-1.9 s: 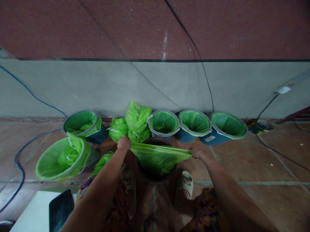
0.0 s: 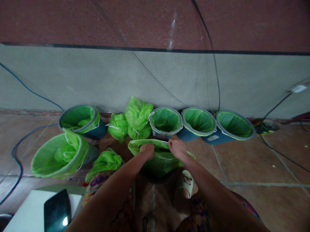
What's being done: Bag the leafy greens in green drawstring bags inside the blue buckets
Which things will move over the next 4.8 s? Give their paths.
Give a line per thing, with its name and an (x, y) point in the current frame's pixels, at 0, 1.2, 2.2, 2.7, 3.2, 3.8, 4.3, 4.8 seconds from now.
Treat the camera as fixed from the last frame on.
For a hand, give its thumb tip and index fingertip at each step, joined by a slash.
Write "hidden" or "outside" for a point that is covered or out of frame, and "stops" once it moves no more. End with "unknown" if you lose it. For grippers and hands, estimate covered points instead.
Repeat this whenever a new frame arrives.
filled green drawstring bag: (161, 159) (159, 161) (161, 161) (161, 164) stops
left hand: (151, 155)/(153, 153) (161, 122)/(162, 123) (162, 133)/(165, 132) (162, 139)/(165, 142) (172, 152)/(175, 153) (161, 140)/(162, 143) (160, 143)/(163, 142) (166, 143)/(167, 142)
right hand: (169, 144)/(169, 146) (177, 121)/(173, 123) (165, 130)/(165, 134) (169, 127)/(169, 126) (162, 129)/(161, 125) (164, 145)/(164, 148) (165, 149)/(164, 152) (164, 143)/(160, 142)

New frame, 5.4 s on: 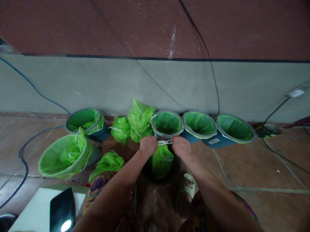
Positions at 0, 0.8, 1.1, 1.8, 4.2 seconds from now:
filled green drawstring bag: (162, 162) (161, 164) (161, 164) (161, 163) (145, 162)
left hand: (155, 143)/(155, 144) (167, 147)/(167, 148) (168, 142)/(168, 147) (162, 145)/(163, 144) (152, 134)/(152, 135)
right hand: (176, 141)/(173, 143) (164, 136)/(169, 145) (168, 130)/(165, 138) (164, 141)/(164, 143) (152, 158)/(151, 140)

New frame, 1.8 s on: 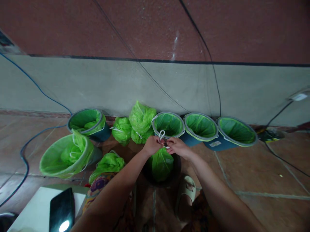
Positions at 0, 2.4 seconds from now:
filled green drawstring bag: (162, 165) (146, 163)
left hand: (163, 146)/(164, 145) (154, 136)/(153, 136)
right hand: (166, 143)/(165, 144) (153, 159)/(152, 141)

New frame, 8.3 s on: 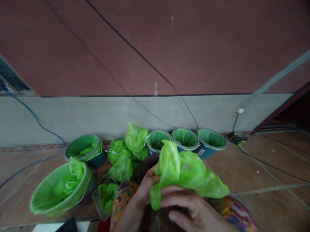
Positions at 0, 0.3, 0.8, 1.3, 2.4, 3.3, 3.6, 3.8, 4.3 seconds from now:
empty green plastic bag: (184, 173) (175, 186) (179, 172) (190, 178) (200, 165) (202, 162) (183, 164) (176, 159) (173, 167)
left hand: (165, 178)/(167, 168) (165, 188)/(166, 169) (121, 160)/(121, 156) (171, 187)/(168, 188) (168, 174)/(173, 172) (167, 172)/(169, 172) (143, 163)/(141, 155) (125, 160)/(125, 151) (120, 162)/(121, 160)
right hand: (172, 213)/(162, 205) (192, 178)/(189, 161) (226, 166)/(215, 164) (170, 215)/(165, 201) (215, 171)/(207, 165) (220, 167)/(217, 162) (228, 169)/(223, 162) (233, 173)/(226, 164) (247, 200)/(226, 173)

